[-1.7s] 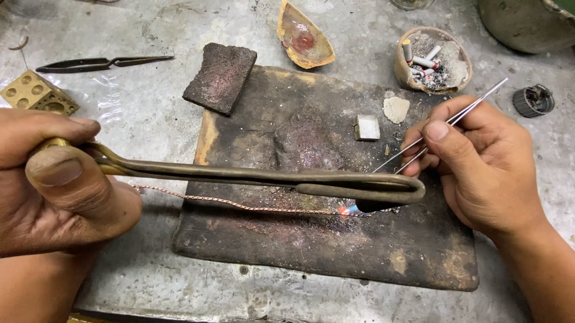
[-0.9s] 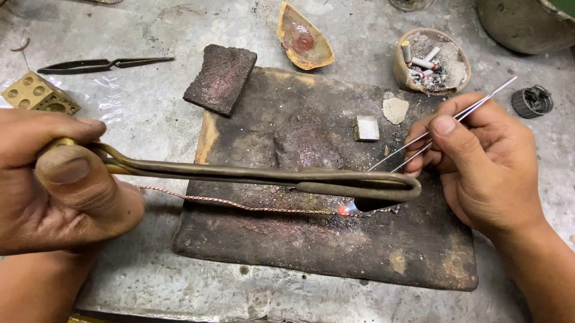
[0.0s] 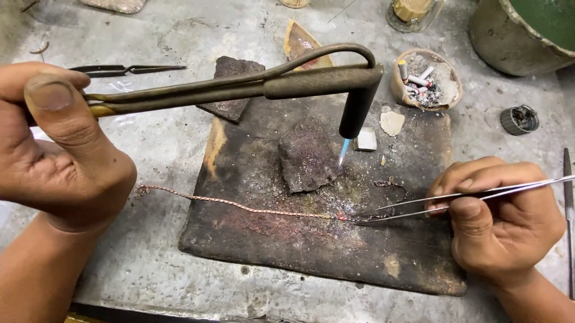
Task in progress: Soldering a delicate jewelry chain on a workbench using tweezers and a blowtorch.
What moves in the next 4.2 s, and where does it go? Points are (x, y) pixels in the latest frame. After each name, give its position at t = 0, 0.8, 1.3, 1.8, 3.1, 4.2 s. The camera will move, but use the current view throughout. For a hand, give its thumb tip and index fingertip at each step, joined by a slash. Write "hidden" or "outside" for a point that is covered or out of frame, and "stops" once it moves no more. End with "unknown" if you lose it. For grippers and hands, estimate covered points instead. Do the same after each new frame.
brass blowtorch: (229, 88) (233, 101) (234, 102) (236, 103) hidden (193, 142)
silver tweezers: (476, 196) (470, 211) (469, 200) (474, 192) (469, 173) (414, 139)
left hand: (42, 87)/(80, 88) (54, 92)/(86, 92) (55, 93)/(87, 95) (56, 93)/(88, 100) unknown
right hand: (464, 202)/(473, 188) (473, 214)/(478, 207) (467, 203)/(476, 191) (475, 195)/(477, 183) (492, 172)/(494, 159) (401, 142)/(417, 129)

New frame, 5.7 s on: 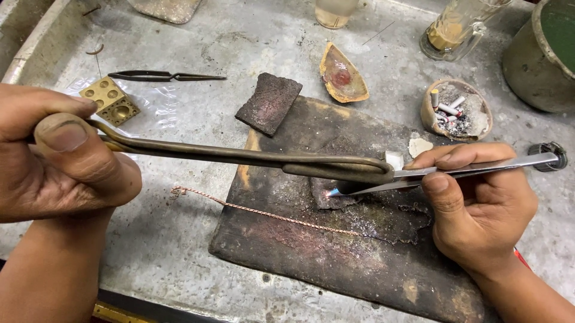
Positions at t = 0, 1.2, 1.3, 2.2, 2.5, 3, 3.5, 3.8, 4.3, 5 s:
brass blowtorch: (239, 157) (237, 155) (235, 152) (237, 155) (239, 155) (237, 155) (237, 155) (236, 154) (228, 147) (227, 146)
left hand: (61, 116)/(85, 106) (50, 112)/(74, 102) (39, 113)/(72, 104) (52, 116)/(78, 101) (48, 117)/(77, 101) (48, 116)/(76, 101) (47, 118)/(78, 100) (41, 117)/(77, 101) (29, 118)/(61, 117) (29, 115)/(60, 124)

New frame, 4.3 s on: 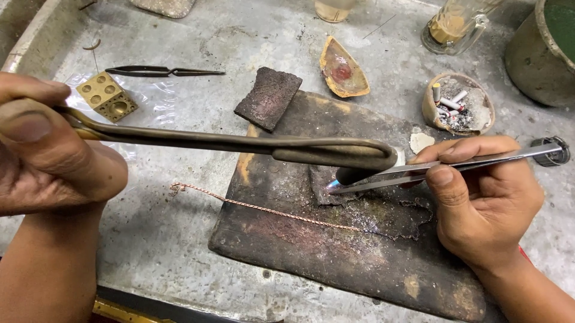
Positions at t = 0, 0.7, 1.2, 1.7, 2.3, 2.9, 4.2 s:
brass blowtorch: (227, 143) (227, 141) (226, 140) (227, 140) (251, 148) (283, 182) (274, 166)
silver tweezers: (447, 169) (447, 168) (446, 168) (446, 168) (477, 171) (487, 179) (528, 165)
left hand: (22, 111)/(56, 112) (22, 108)/(55, 118) (21, 111)/(54, 125) (20, 114)/(52, 124) (63, 114)/(96, 108) (142, 146)/(156, 134) (133, 132)/(153, 129)
right hand: (438, 165)/(452, 157) (437, 164)/(451, 157) (437, 164)/(451, 156) (436, 163)/(449, 156) (486, 168)/(494, 157) (494, 172)/(499, 167) (521, 160)/(542, 157)

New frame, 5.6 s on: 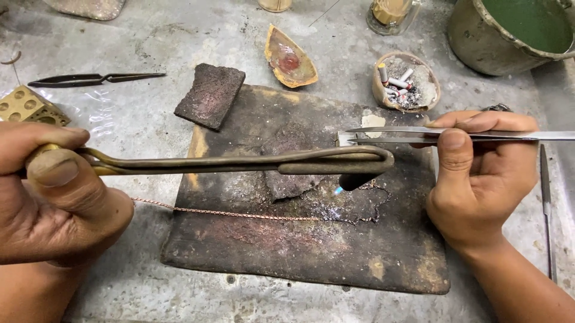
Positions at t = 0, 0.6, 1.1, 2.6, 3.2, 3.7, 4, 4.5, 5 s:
brass blowtorch: (231, 164) (230, 164) (230, 163) (229, 164) (229, 163) (230, 159) (238, 162) (237, 167) (237, 190)
silver tweezers: (460, 135) (456, 137) (464, 135) (459, 140) (453, 138) (464, 136) (447, 145) (447, 149) (438, 160)
left hand: (56, 155)/(77, 138) (57, 153)/(78, 137) (56, 150)/(77, 135) (50, 155)/(73, 138) (52, 154)/(73, 138) (58, 146)/(77, 133) (78, 150)/(90, 134) (74, 153)/(86, 139) (97, 163)/(92, 153)
right hand: (455, 129)/(474, 126) (449, 130)/(469, 127) (462, 126)/(476, 126) (452, 134)/(469, 131) (448, 132)/(467, 129) (466, 126)/(472, 127) (450, 133)/(450, 137) (450, 136)/(449, 141) (440, 154)/(439, 156)

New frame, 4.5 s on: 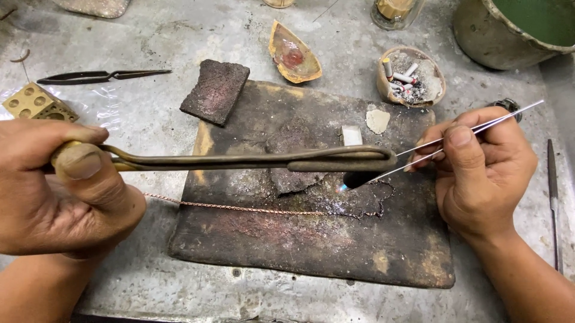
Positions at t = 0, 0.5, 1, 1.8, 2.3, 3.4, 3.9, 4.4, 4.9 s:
brass blowtorch: (242, 161) (242, 185) (241, 182) (234, 181) (236, 187) (245, 191) (237, 182) (236, 173) (239, 186)
silver tweezers: (451, 143) (442, 155) (447, 153) (434, 154) (433, 155) (438, 153) (435, 154) stops
left hand: (84, 146)/(96, 134) (105, 158)/(101, 148) (97, 156)/(93, 141) (67, 160)/(90, 144) (86, 160)/(84, 143) (89, 172)/(96, 153) (62, 176)/(80, 164) (63, 163)/(85, 153) (68, 169)/(87, 155)
right hand: (455, 129)/(454, 135) (445, 149)/(443, 151) (449, 147)/(450, 146) (431, 148)/(433, 149) (432, 146)/(432, 148) (436, 143)/(440, 151) (432, 145)/(435, 150) stops

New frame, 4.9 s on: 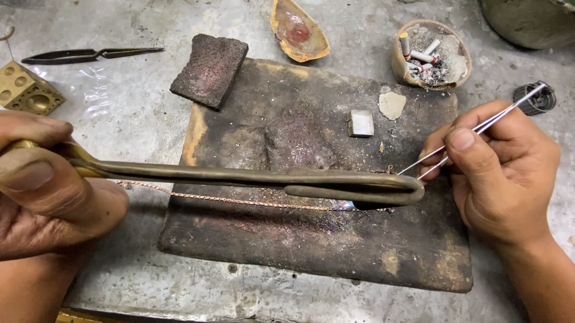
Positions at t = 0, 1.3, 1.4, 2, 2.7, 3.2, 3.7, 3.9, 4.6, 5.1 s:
brass blowtorch: (234, 177) (225, 153) (226, 159) (232, 182) (226, 163) (234, 181) (233, 180) (232, 179) (229, 178) (228, 174)
left hand: (24, 156)/(58, 140) (10, 131)/(52, 143) (15, 133)/(52, 133) (49, 153)/(45, 154) (5, 151)/(48, 152) (65, 154)/(44, 164) (47, 144)/(51, 148) (45, 144)/(51, 148) (60, 145)/(43, 170) (45, 148)/(38, 159)
right hand: (456, 133)/(456, 140) (456, 133)/(454, 140) (457, 132)/(455, 137) (454, 134)/(451, 132) (463, 130)/(459, 142) (457, 126)/(454, 130) (452, 132)/(448, 131) stops

